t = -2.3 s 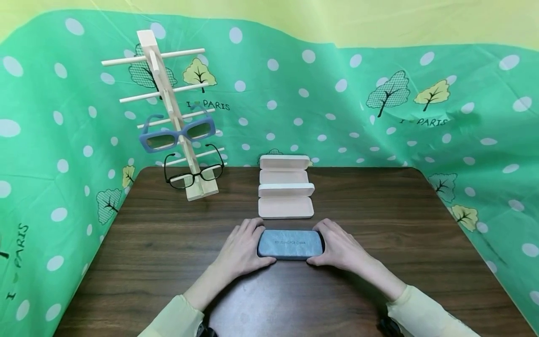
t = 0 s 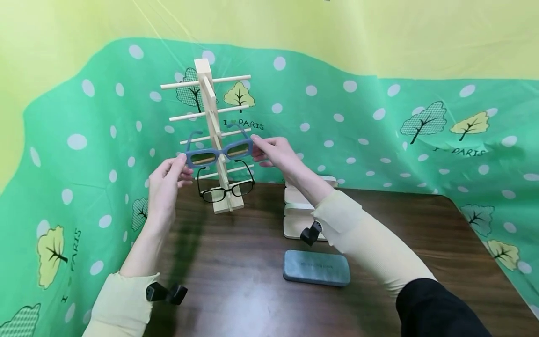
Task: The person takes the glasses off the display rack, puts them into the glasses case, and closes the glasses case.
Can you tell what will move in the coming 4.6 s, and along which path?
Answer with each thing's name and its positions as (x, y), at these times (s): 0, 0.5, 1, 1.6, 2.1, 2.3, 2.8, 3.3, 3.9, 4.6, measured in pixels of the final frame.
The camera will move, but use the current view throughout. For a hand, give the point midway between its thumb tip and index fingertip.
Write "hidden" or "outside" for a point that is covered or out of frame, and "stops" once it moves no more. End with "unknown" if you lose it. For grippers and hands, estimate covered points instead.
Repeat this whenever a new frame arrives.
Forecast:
blue-framed sunglasses: (219, 153) (217, 152) (223, 166) (261, 196) (303, 216) (314, 220) (328, 231) (329, 234) (323, 238) (327, 240)
left hand: (193, 159) (189, 155) (196, 169) (235, 198) (277, 208) (288, 205) (308, 217) (310, 223) (304, 225) (310, 233)
right hand: (258, 144) (257, 144) (265, 153) (299, 178) (342, 203) (354, 211) (369, 225) (367, 227) stops

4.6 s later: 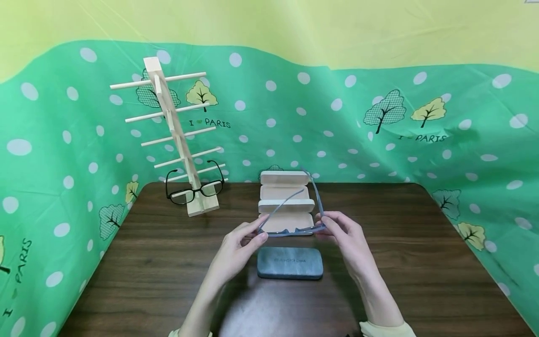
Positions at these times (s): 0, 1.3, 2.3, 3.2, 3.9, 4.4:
right hand: (328, 218) (324, 217) (320, 218) (316, 224) stops

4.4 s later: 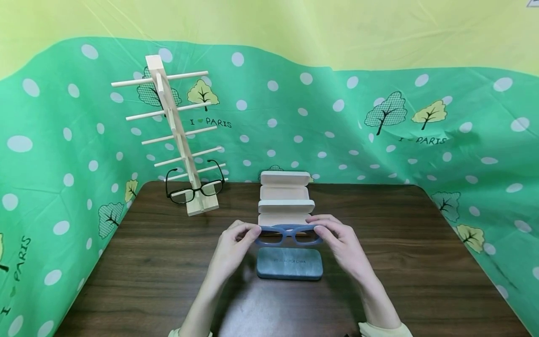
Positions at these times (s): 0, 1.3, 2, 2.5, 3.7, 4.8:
blue-framed sunglasses: (289, 234) (291, 231) (290, 230) (290, 224) (286, 220) (286, 222)
left hand: (269, 231) (280, 233) (278, 233) (280, 228) (277, 222) (276, 223)

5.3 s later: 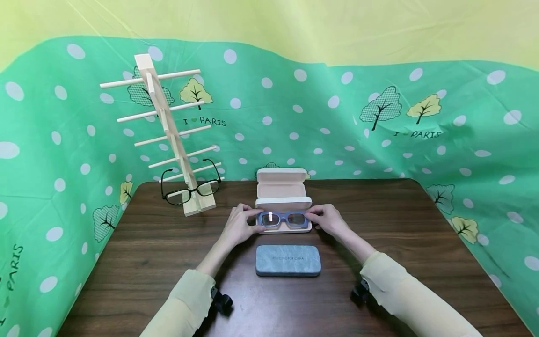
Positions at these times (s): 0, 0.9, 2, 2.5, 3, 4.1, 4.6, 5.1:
left hand: (273, 221) (267, 213) (264, 202) (269, 205) (271, 206) (271, 210) stops
right hand: (314, 216) (320, 210) (316, 204) (312, 205) (312, 206) (311, 207) (311, 210) (312, 212)

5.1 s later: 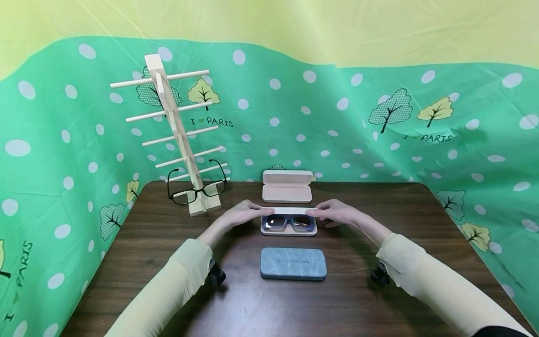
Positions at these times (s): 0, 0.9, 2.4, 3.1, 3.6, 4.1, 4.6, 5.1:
white glasses case: (288, 220) (289, 221) (289, 221) (289, 220) (288, 220) (289, 220) (289, 225) (272, 227)
left hand: (279, 212) (276, 219) (276, 214) (275, 215) (275, 215) (275, 221) (276, 224) (263, 220)
right hand: (318, 215) (317, 216) (318, 218) (318, 218) (318, 220) (317, 224) (318, 226) (316, 219)

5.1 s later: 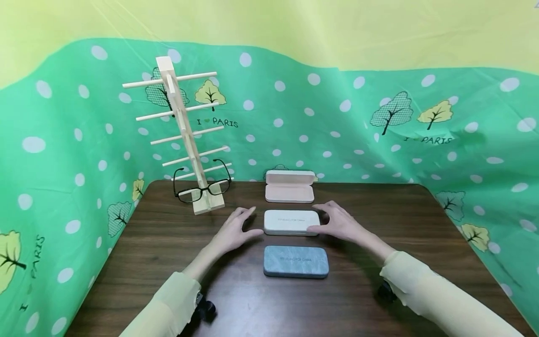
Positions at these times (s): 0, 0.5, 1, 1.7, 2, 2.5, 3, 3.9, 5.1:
black-framed glasses: (204, 190) (204, 190) (204, 190) (204, 190) (204, 190) (204, 191) (203, 191) (208, 198) (252, 219)
left hand: (267, 219) (251, 215) (229, 214) (183, 200) (174, 195) (178, 192) (183, 192) (185, 200) (229, 217)
right hand: (318, 218) (309, 199) (291, 184) (260, 176) (249, 177) (238, 181) (234, 183) (239, 184) (287, 204)

